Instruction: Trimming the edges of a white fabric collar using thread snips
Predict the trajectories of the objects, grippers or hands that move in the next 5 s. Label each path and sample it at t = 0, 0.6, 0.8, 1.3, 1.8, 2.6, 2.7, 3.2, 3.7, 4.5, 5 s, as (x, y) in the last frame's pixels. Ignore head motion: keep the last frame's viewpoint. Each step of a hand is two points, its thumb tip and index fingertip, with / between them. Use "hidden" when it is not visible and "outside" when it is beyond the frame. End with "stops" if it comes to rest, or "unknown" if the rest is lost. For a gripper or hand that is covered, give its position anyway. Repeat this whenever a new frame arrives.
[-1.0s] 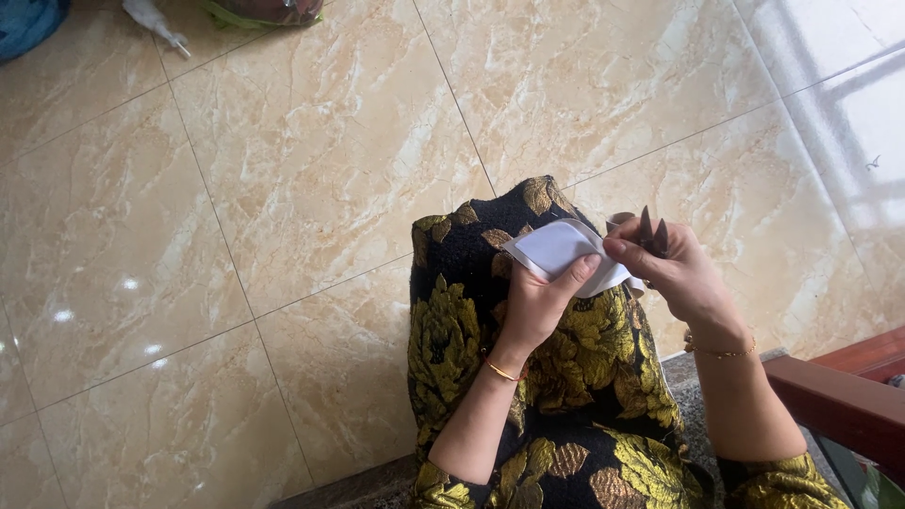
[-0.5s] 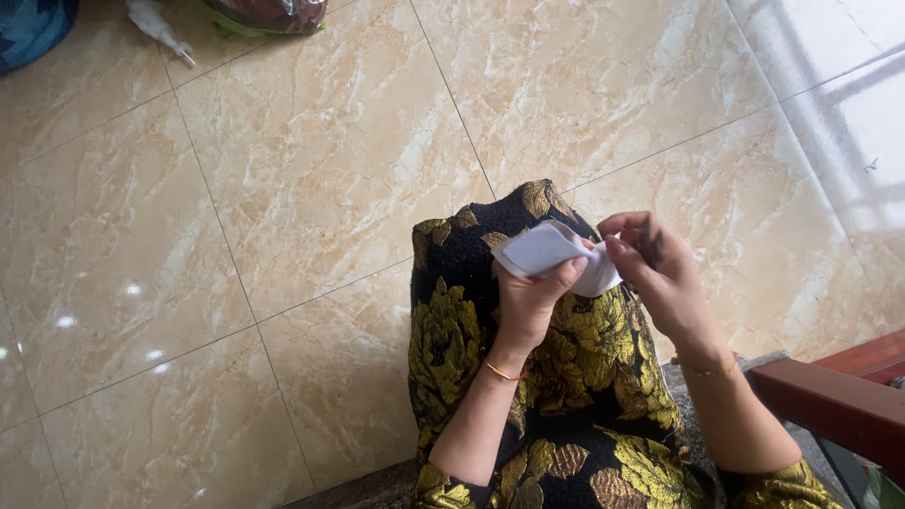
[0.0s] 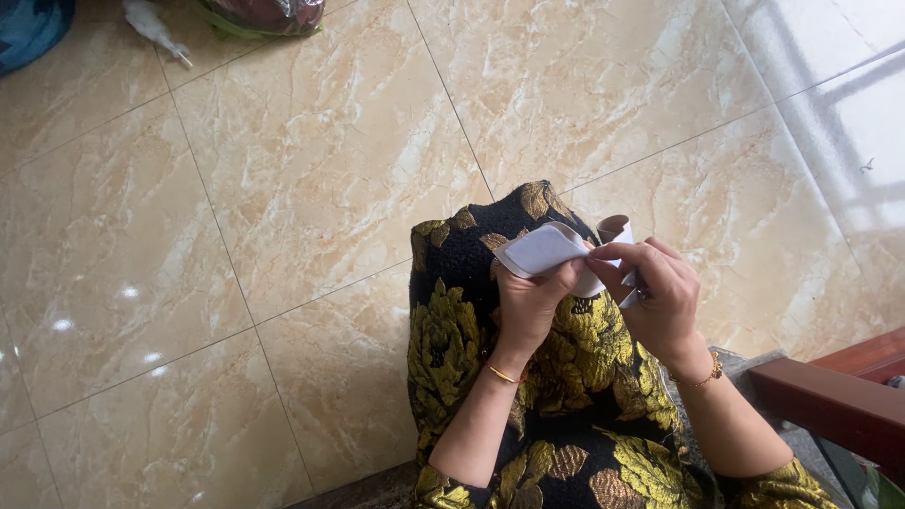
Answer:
white fabric collar: (563, 250) (564, 263) (567, 268) (557, 285) (553, 285) (555, 248) stops
metal thread snips: (633, 288) (631, 298) (629, 299) (613, 314) (610, 311) (619, 269) (616, 265) (595, 250) stops
left hand: (579, 262)/(572, 249) (585, 268)/(579, 261) (582, 279)/(573, 270) (577, 290)/(566, 266) (570, 292)/(559, 269) (559, 251)/(548, 233) (565, 251)/(555, 234) (569, 249)/(566, 241) (576, 253)/(570, 241) stops
right hand: (591, 257)/(596, 248) (593, 261)/(598, 252) (595, 267)/(598, 261) (583, 285)/(590, 281) (586, 293)/(588, 282) (600, 276)/(608, 245) (599, 273)/(607, 249) (589, 262)/(597, 248) (586, 263)/(596, 250) stops

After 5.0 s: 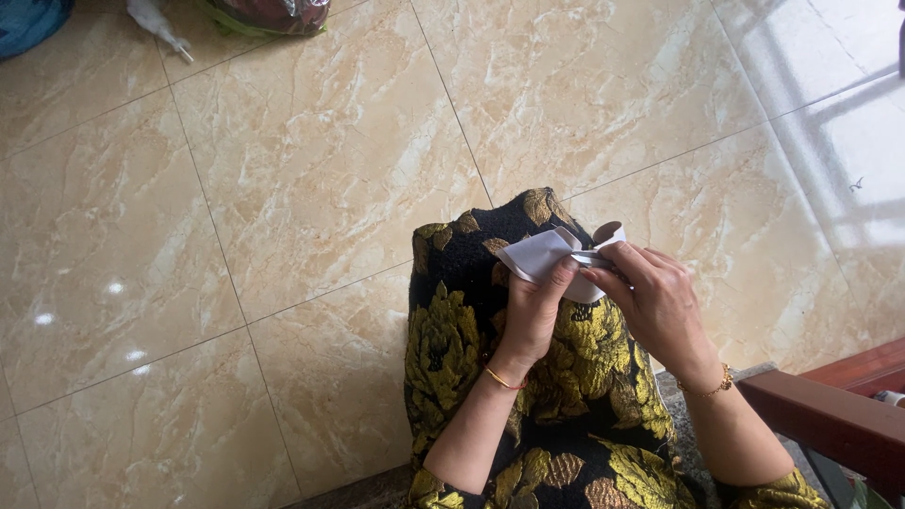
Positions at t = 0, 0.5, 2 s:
white fabric collar: (559, 254) (564, 255) (416, 292)
metal thread snips: (594, 259) (641, 271) (678, 238)
left hand: (573, 262)/(570, 252) (569, 253)/(570, 243) (298, 291)/(275, 265)
right hand: (585, 269)/(596, 263) (594, 270)/(598, 204) (651, 239)/(641, 234)

